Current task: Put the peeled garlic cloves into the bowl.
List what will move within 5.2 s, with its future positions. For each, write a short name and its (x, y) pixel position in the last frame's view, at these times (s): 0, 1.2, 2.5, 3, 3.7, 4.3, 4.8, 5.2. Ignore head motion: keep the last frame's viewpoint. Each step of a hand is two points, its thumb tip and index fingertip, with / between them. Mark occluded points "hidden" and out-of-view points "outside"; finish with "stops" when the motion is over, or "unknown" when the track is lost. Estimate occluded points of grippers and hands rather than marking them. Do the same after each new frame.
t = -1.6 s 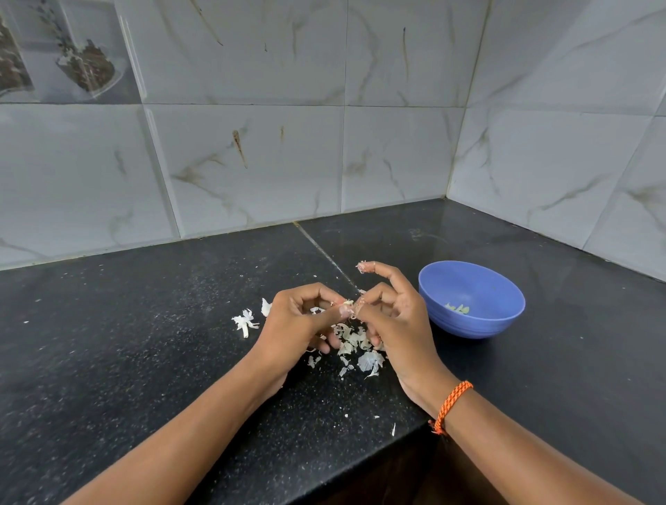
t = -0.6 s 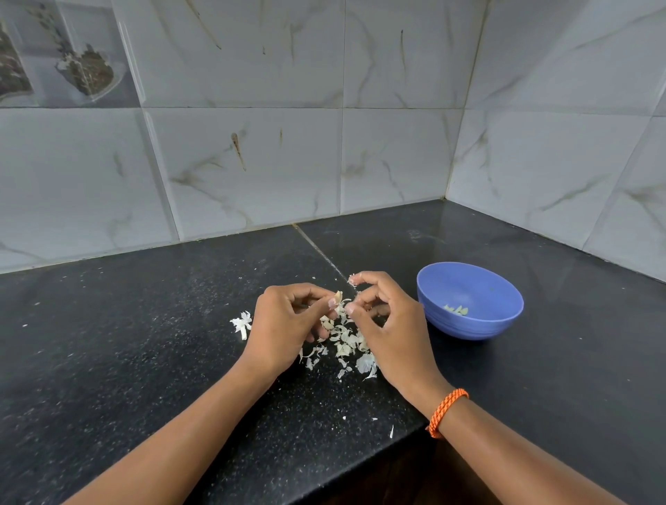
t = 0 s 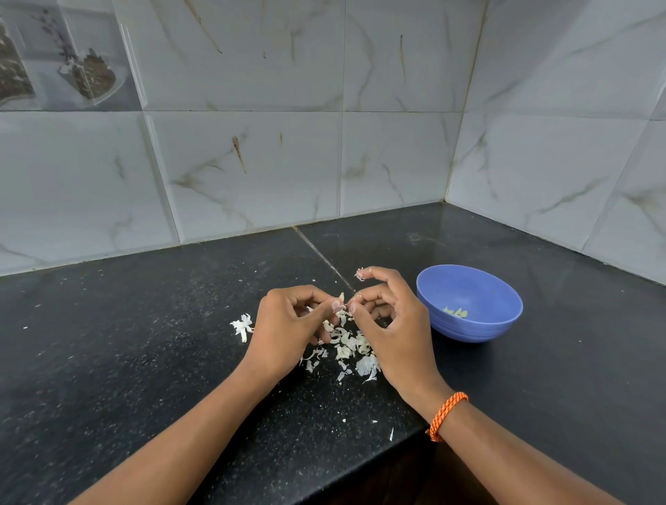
small garlic clove: (341, 300) (344, 309) hidden hidden (342, 316) (339, 314) (331, 309) (324, 304)
left hand: (335, 300)/(336, 312) (343, 308)/(336, 309) (300, 311)/(322, 303) (305, 317)/(315, 314) (341, 317)/(339, 324) (341, 315)/(328, 319) (299, 297)/(304, 292) (292, 284)/(303, 287)
right hand: (355, 304)/(360, 277) (347, 305)/(361, 260) (335, 318)/(330, 324) (328, 303)/(318, 302) (352, 317)/(344, 316) (348, 311)/(342, 306) (326, 313)/(314, 323) (317, 297)/(307, 303)

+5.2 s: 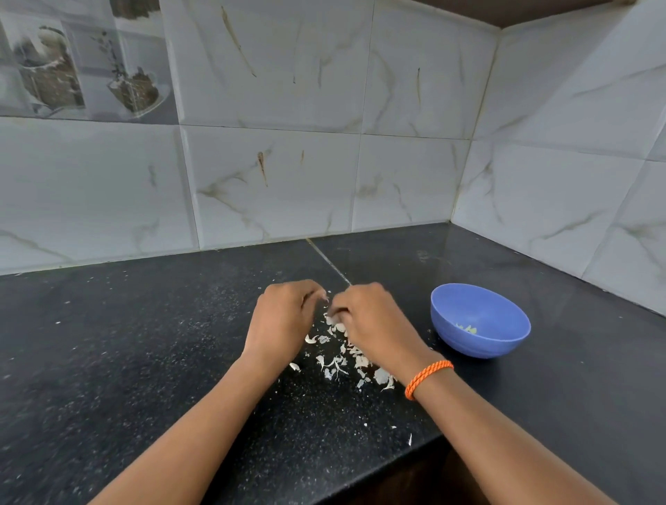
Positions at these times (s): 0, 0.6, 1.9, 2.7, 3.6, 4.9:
small garlic clove: (346, 315) (338, 309) (369, 322) stops
left hand: (316, 295)/(326, 298) (331, 309)/(332, 309) (358, 321)/(364, 334) (365, 321)/(361, 323) (362, 316)/(361, 311) (368, 318)/(365, 302)
right hand: (339, 308)/(330, 314) (350, 310)/(341, 318) (379, 322)/(370, 321) (373, 324)/(370, 316) (373, 323)/(368, 316) (367, 319)/(373, 303)

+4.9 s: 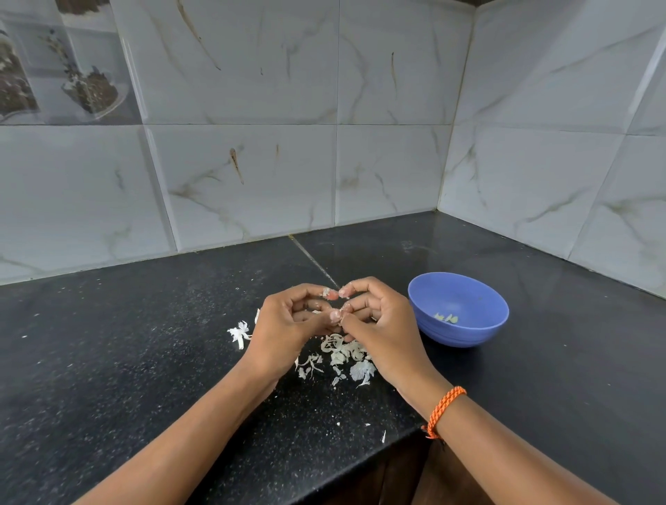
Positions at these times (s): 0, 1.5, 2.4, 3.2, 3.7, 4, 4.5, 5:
small garlic clove: (338, 315) (401, 272) (363, 296) (419, 275) hidden hidden hidden hidden
left hand: (339, 313)/(336, 296) (320, 305)/(317, 293) (322, 307)/(321, 298) (321, 309)/(322, 299) (325, 312)/(324, 299) (326, 315)/(326, 298) (324, 313)/(322, 297) (322, 311)/(319, 296)
right hand: (338, 314)/(343, 297) (433, 261)/(406, 251) (366, 294)/(362, 271) (427, 274)/(417, 220) (437, 264)/(426, 229) (348, 304)/(334, 286) (348, 308)/(349, 284) (345, 310)/(352, 285)

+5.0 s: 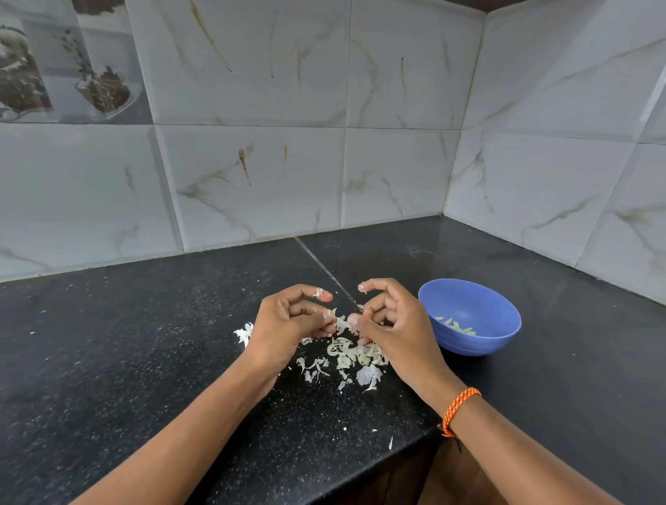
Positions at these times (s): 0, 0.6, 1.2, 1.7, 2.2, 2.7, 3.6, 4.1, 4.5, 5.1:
left hand: (329, 314)/(327, 300) (338, 321)/(335, 296) (337, 321)/(333, 295) (338, 316)/(329, 293) stops
right hand: (353, 314)/(360, 289) (342, 320)/(347, 290) (351, 316)/(369, 278) (343, 323)/(360, 292) (356, 323)/(383, 310) (353, 321)/(375, 309) (350, 315)/(363, 300) (343, 322)/(349, 295) (345, 320)/(353, 283) (344, 315)/(361, 287)

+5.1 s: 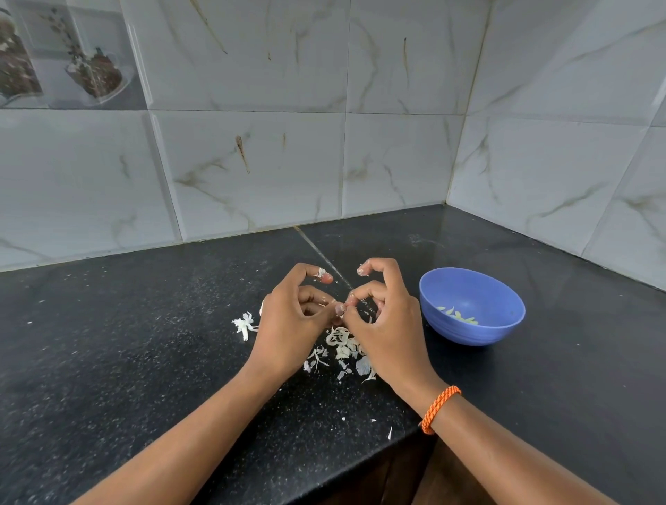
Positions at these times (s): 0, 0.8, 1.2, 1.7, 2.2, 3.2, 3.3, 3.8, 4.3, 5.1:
small garlic clove: (342, 309) (342, 314) (342, 309) (343, 307) (344, 308) (342, 308) (343, 307) (363, 281) (456, 299) hidden
left hand: (340, 304)/(327, 280) (337, 313)/(325, 289) (338, 304)/(331, 284) (341, 305)/(331, 282) (338, 305)/(329, 282) (343, 309)/(334, 284) (341, 308)/(332, 285) (317, 299)/(325, 290) (304, 294)/(316, 291) (284, 325)/(299, 320)
right hand: (343, 304)/(361, 275) (343, 312)/(365, 289) (345, 305)/(369, 287) (347, 303)/(370, 283) (356, 297)/(362, 280) (348, 303)/(360, 264) (345, 302)/(360, 264) (367, 278)/(374, 243) (468, 254)/(447, 229) (333, 307)/(328, 310)

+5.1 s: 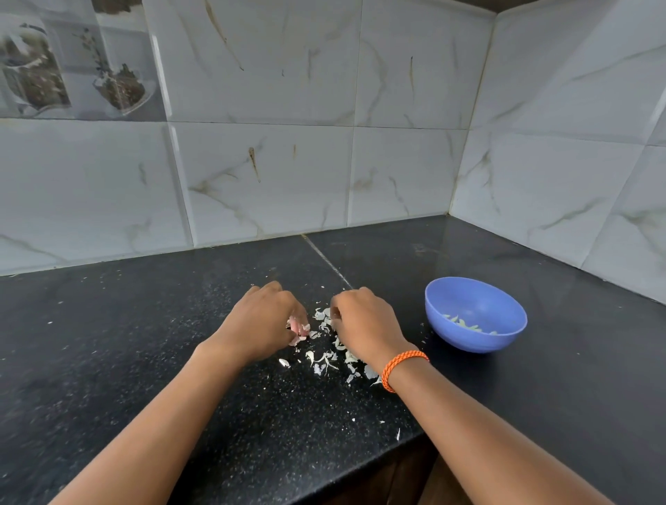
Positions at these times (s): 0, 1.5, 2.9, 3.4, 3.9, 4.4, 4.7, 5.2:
pinkish garlic clove: (298, 327) (319, 306) (347, 308) hidden hidden hidden (336, 301) (358, 318)
left hand: (295, 329)/(310, 324) (322, 309)/(314, 309) (344, 304)/(340, 310) (324, 292)/(327, 295) (299, 290)/(313, 292) (309, 287)/(314, 292) (324, 313)/(335, 303) (359, 322)/(355, 322)
right hand: (342, 313)/(337, 315) (324, 309)/(322, 300) (357, 307)/(354, 307) (337, 299)/(334, 307) (317, 334)/(316, 336) (331, 306)/(330, 318) (339, 297)/(335, 302) (368, 314)/(360, 321)

